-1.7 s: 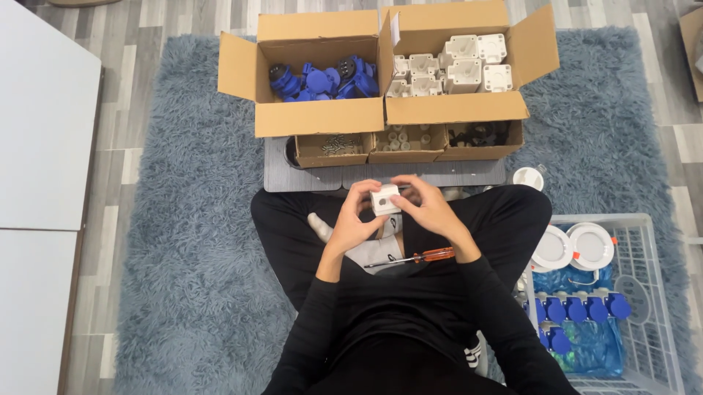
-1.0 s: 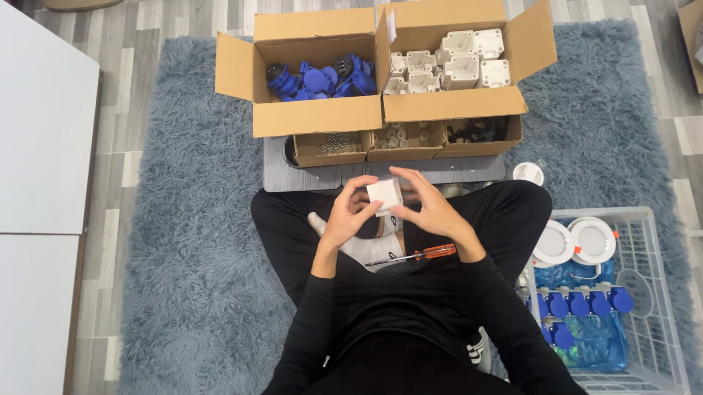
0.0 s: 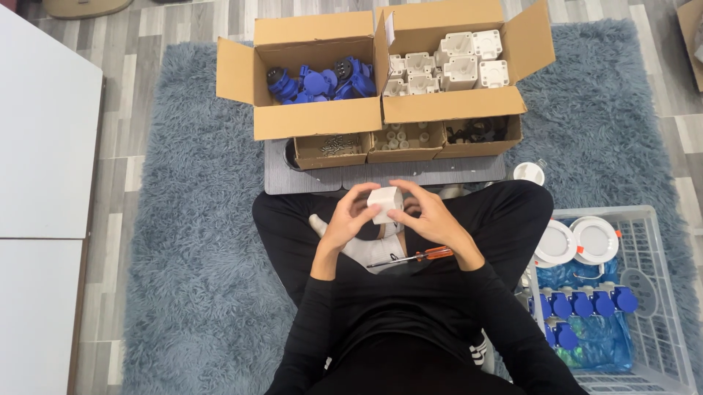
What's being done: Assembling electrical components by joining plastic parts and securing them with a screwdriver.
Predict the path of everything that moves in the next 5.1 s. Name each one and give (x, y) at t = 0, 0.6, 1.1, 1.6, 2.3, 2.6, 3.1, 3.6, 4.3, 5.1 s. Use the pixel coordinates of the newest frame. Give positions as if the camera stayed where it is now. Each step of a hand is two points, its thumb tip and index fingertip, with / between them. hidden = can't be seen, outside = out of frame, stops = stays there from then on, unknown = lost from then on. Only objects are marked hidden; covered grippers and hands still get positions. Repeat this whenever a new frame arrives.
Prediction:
left hand: (380, 208)/(378, 186) (370, 198)/(374, 185) (377, 205)/(382, 187) (379, 208)/(377, 181) (377, 207)/(380, 193) (366, 197)/(372, 185) (360, 197)/(369, 181) (378, 217)/(371, 182) (364, 201)/(369, 181) (370, 206)/(371, 182)
right hand: (391, 215)/(391, 183) (389, 217)/(389, 185) (389, 208)/(390, 180) (390, 212)/(392, 182) (386, 217)/(384, 188) (383, 221)/(380, 193) (383, 220)/(381, 186) (384, 214)/(385, 185) (382, 218)/(383, 186) (384, 214)/(385, 179)

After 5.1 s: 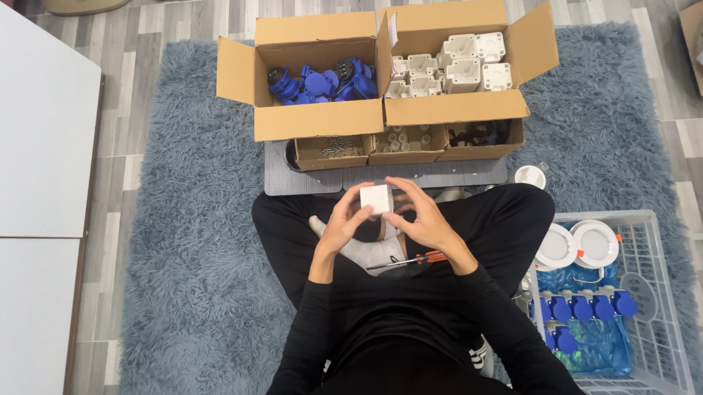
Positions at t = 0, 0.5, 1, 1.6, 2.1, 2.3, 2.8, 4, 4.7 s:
left hand: (371, 207)/(372, 183) (365, 200)/(372, 184) (373, 205)/(375, 184) (367, 198)/(376, 184) (384, 217)/(378, 188) (381, 212)/(377, 185) (385, 220)/(373, 183) (381, 217)/(379, 191) (374, 217)/(361, 195)

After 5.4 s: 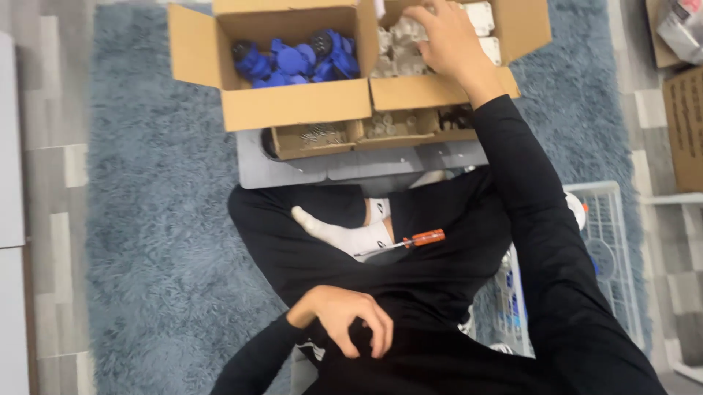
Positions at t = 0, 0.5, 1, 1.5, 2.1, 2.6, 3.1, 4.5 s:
white plastic socket housing: (411, 29) (406, 21) (406, 51) stops
assembled blue and white socket: (555, 314) (555, 314) (555, 314) (555, 314) (564, 259) (587, 264) (380, 193) (353, 188)
left hand: (353, 355)/(372, 355) (355, 359)/(358, 348) (362, 329)/(366, 323) (416, 252)/(421, 246) (383, 206)/(383, 206) (382, 226)/(382, 220) (374, 203)/(368, 175) (350, 187)/(351, 178)
right hand: (421, 43)/(407, 13) (415, 36)/outside (560, 194)/(584, 172) (615, 199)/(638, 192) (548, 252)/(556, 253) (580, 267)/(595, 255) (376, 207)/(380, 182) (349, 201)/(352, 174)

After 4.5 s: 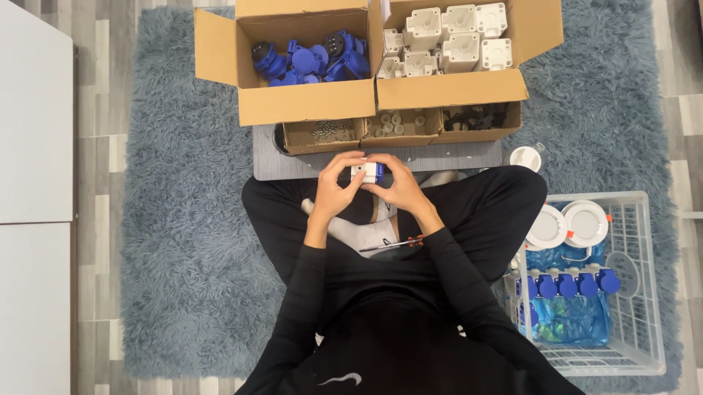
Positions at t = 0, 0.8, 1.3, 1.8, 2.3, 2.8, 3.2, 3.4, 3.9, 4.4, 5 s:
left hand: (364, 172)/(366, 162) (368, 170)/(358, 164) (366, 172)/(363, 164) (363, 172)/(367, 162) (363, 172)/(365, 161) (364, 173)/(365, 162) (363, 174)/(366, 160) (366, 172)/(363, 162) (366, 172)/(363, 162) (370, 172)/(358, 165) (370, 158)/(371, 153)

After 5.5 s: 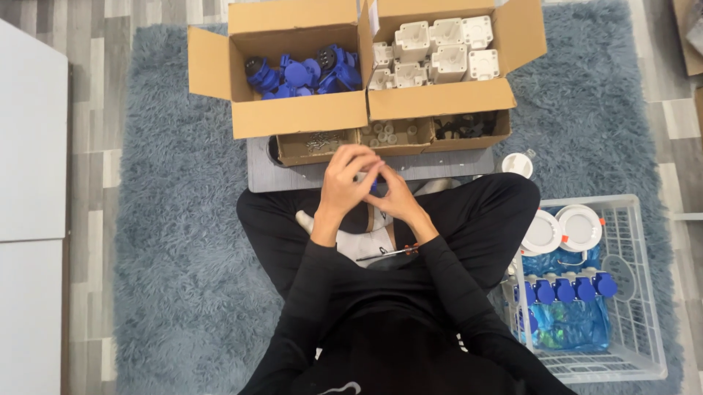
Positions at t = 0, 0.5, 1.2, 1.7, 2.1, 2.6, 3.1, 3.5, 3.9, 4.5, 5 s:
orange-handled screwdriver: (403, 250) (403, 250) (409, 257) (439, 232) (447, 197) (441, 195) stops
left hand: (380, 162)/(377, 159) (374, 188)/(371, 178) (377, 188)/(371, 177) stops
right hand: (358, 198)/(364, 170) (382, 207)/(386, 178) (423, 260)/(417, 250) (453, 232)/(453, 223) (477, 198)/(474, 195) (474, 191)/(469, 189) (466, 192)/(462, 190) (461, 200)/(458, 192) stops

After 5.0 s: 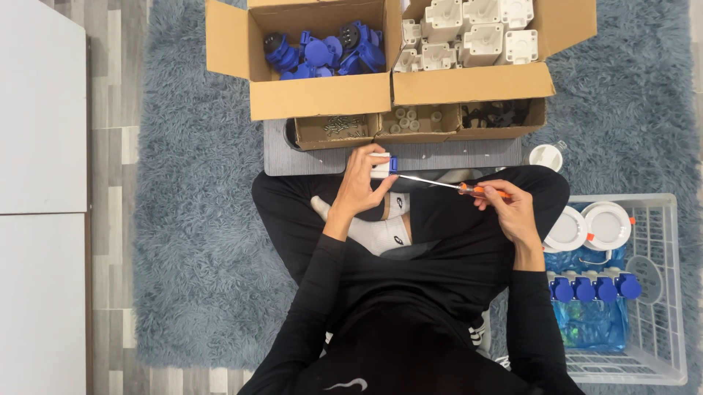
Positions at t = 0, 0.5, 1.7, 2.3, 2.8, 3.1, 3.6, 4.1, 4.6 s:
right hand: (486, 188)/(480, 184) (486, 185)/(477, 182) (483, 177)/(478, 172) (482, 181)/(478, 179) (492, 168)/(481, 168) (478, 185)/(485, 164) (479, 180)/(483, 166) stops

